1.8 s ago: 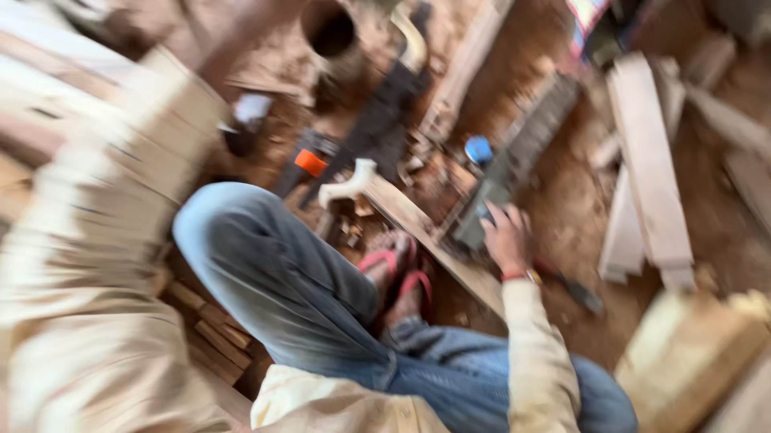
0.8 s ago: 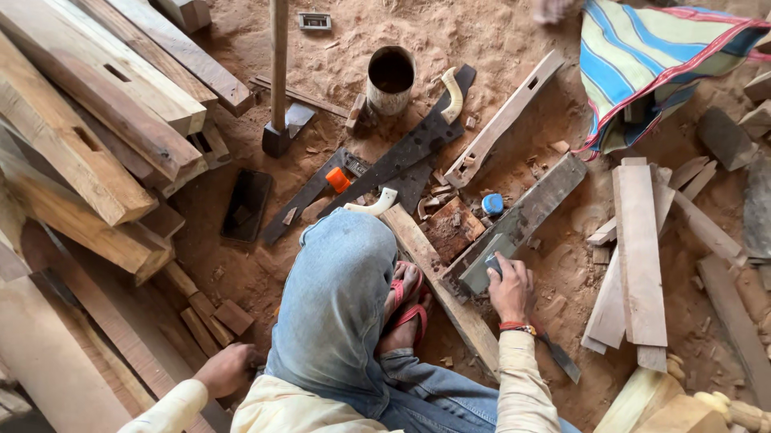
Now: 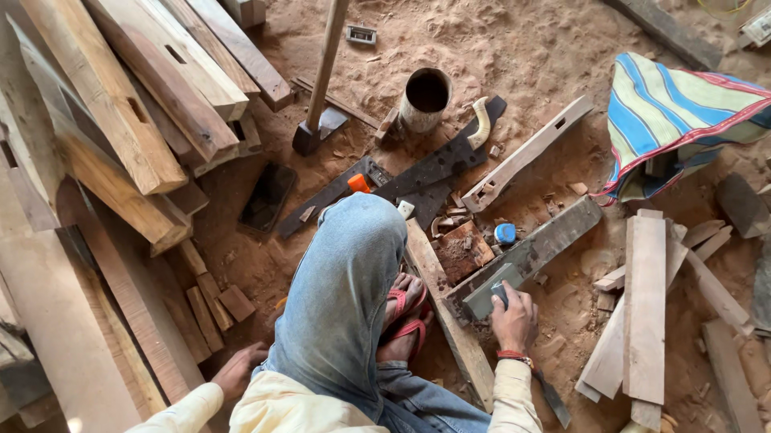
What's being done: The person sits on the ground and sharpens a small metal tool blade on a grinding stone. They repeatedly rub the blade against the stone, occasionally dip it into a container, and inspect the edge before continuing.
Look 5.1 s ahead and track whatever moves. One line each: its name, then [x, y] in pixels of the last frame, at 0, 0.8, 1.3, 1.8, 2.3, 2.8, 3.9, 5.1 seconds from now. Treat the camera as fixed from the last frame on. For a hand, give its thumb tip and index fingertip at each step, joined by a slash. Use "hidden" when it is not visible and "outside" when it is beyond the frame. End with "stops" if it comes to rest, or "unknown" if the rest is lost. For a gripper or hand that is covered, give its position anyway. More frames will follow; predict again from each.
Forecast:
left hand: [274, 372]/[282, 352] [262, 376]/[275, 359] [266, 384]/[281, 369] [275, 383]/[281, 359] [274, 375]/[287, 361] [282, 368]/[282, 349] [287, 353]/[300, 328] [290, 341]/[289, 331]

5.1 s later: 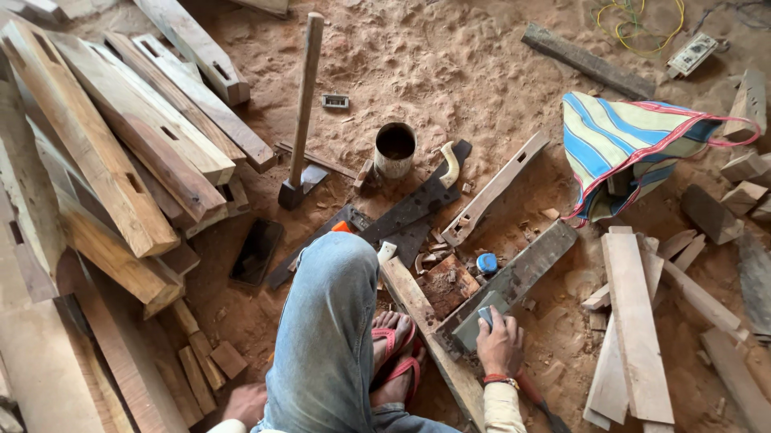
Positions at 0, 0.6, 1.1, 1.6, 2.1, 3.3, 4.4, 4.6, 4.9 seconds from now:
small metal tool blade: [485, 318] [486, 317] [487, 314] [481, 338] [498, 319] [483, 345] [488, 345] [488, 345] [494, 339]
left hand: [286, 398]/[285, 388] [233, 356]/[245, 339] [458, 269]/[477, 262] [472, 329]/[478, 330] [488, 309]/[485, 308] [479, 339]/[480, 332] [483, 335]/[478, 328] [483, 331]/[475, 326] [492, 325]/[486, 322]
right hand: [482, 320]/[491, 305] [482, 322]/[491, 308] [484, 316]/[491, 295] [488, 351]/[487, 328] [500, 331]/[499, 319] [491, 343]/[489, 337] [490, 343]/[496, 352] [485, 344]/[496, 350] [489, 339]/[500, 349]

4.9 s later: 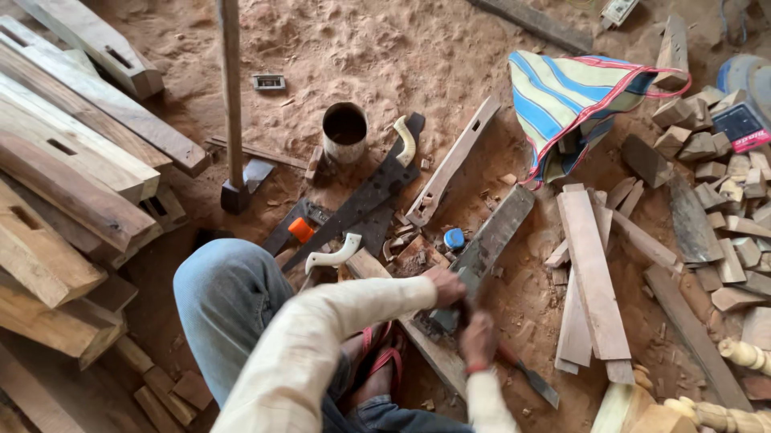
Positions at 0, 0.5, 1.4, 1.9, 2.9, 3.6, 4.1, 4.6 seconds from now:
small metal tool blade: [464, 309] [466, 312] [477, 295] [473, 301] [459, 314] [477, 286] [476, 291] [469, 295]
left hand: [460, 297]/[454, 295] [458, 305]/[453, 301] [472, 285]/[470, 283] [463, 291]/[458, 292] [446, 303]/[455, 296] [470, 276]/[471, 274] [465, 285]/[471, 279] [461, 287]/[465, 280]
right hand: [458, 310]/[470, 317] [471, 310]/[469, 306] [474, 294]/[475, 287] [485, 298]/[479, 288] [469, 309]/[465, 302] [479, 283]/[476, 271] [475, 288]/[471, 277] [470, 289]/[467, 281]

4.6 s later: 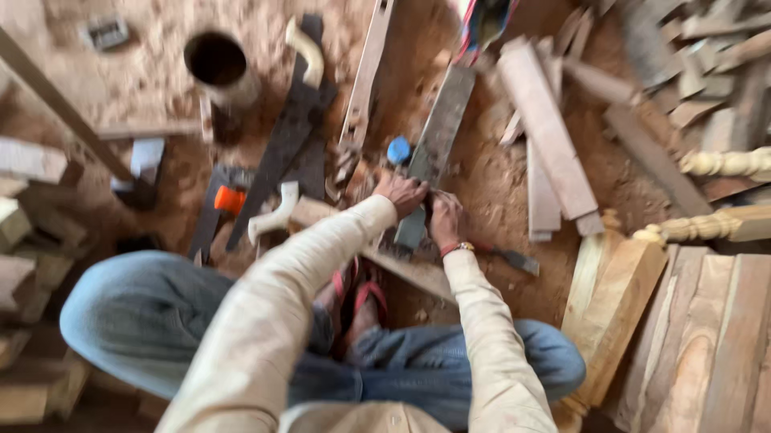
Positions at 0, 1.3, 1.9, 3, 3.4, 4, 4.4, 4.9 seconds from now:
small metal tool blade: [429, 200] [424, 221] [415, 238] [420, 231] [429, 206] [422, 224] [432, 202] [431, 197]
left hand: [419, 193]/[423, 185] [413, 211]/[411, 210] [402, 232]/[399, 231] [410, 226]/[406, 225] [420, 202]/[417, 199] [410, 215]/[407, 211] [417, 198]/[415, 189] [423, 193]/[420, 192]
right hand: [426, 195]/[422, 187] [428, 215]/[423, 202] [422, 233]/[418, 218] [415, 233]/[416, 218] [421, 212]/[422, 197] [420, 223]/[416, 206] [424, 206]/[420, 196] [425, 192]/[431, 189]

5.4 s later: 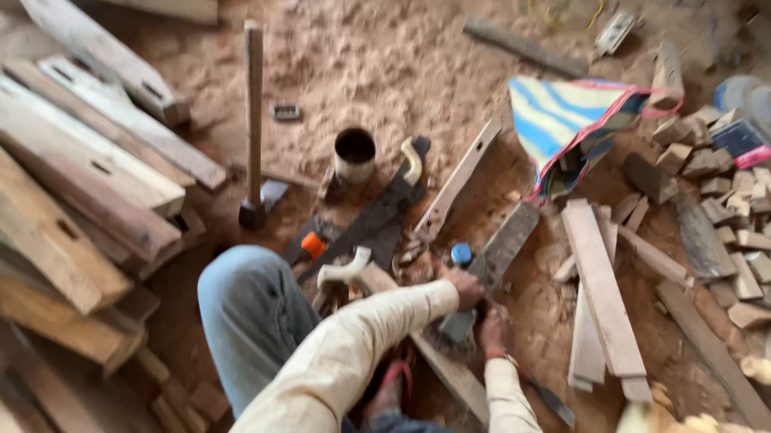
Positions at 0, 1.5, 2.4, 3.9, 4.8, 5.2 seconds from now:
small metal tool blade: [482, 308] [478, 304] [460, 335] [451, 339] [480, 300] [474, 314]
left hand: [475, 301]/[474, 296] [471, 302]/[467, 299] [445, 330]/[450, 325] [436, 327]/[443, 323] [470, 294]/[472, 288] [461, 310]/[464, 306]
right hand: [481, 302]/[475, 293] [477, 300]/[471, 292] [465, 339]/[460, 324] [467, 339]/[462, 326] [492, 294]/[486, 281] [475, 315]/[471, 306]

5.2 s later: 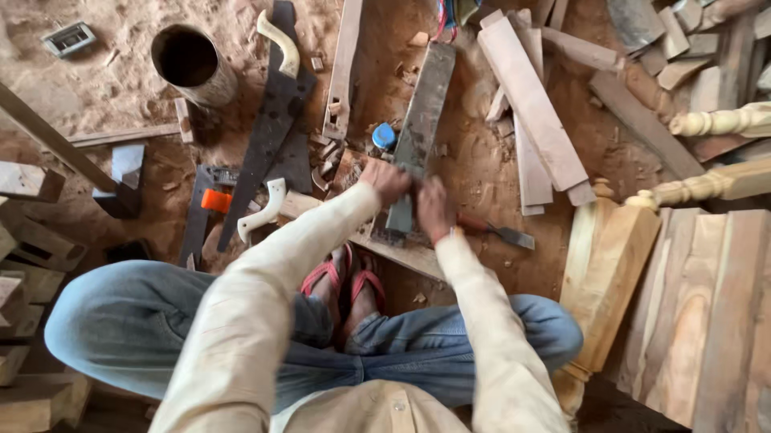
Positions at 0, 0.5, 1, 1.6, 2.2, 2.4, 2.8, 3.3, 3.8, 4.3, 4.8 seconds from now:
small metal tool blade: [414, 189] [409, 196] [406, 211] [413, 191] [415, 187] [406, 212] [416, 175] [417, 172] [418, 179] [416, 187] [413, 199]
left hand: [402, 189]/[403, 183] [395, 197]/[395, 192] [397, 209]/[392, 201] [402, 186]/[400, 187] [404, 185]/[404, 184] [392, 205]/[391, 201] [408, 167]/[406, 166] [408, 170]/[406, 170] [409, 177]/[406, 177] [404, 197]/[403, 194] [399, 202]/[398, 199]
right hand: [414, 190]/[408, 183] [420, 196]/[415, 180] [415, 213]/[404, 197] [417, 191]/[410, 178] [414, 192]/[409, 178] [414, 210]/[408, 193] [424, 171]/[415, 156] [412, 177]/[410, 167] [425, 175]/[417, 162] [419, 185]/[409, 176] [420, 204]/[416, 198]

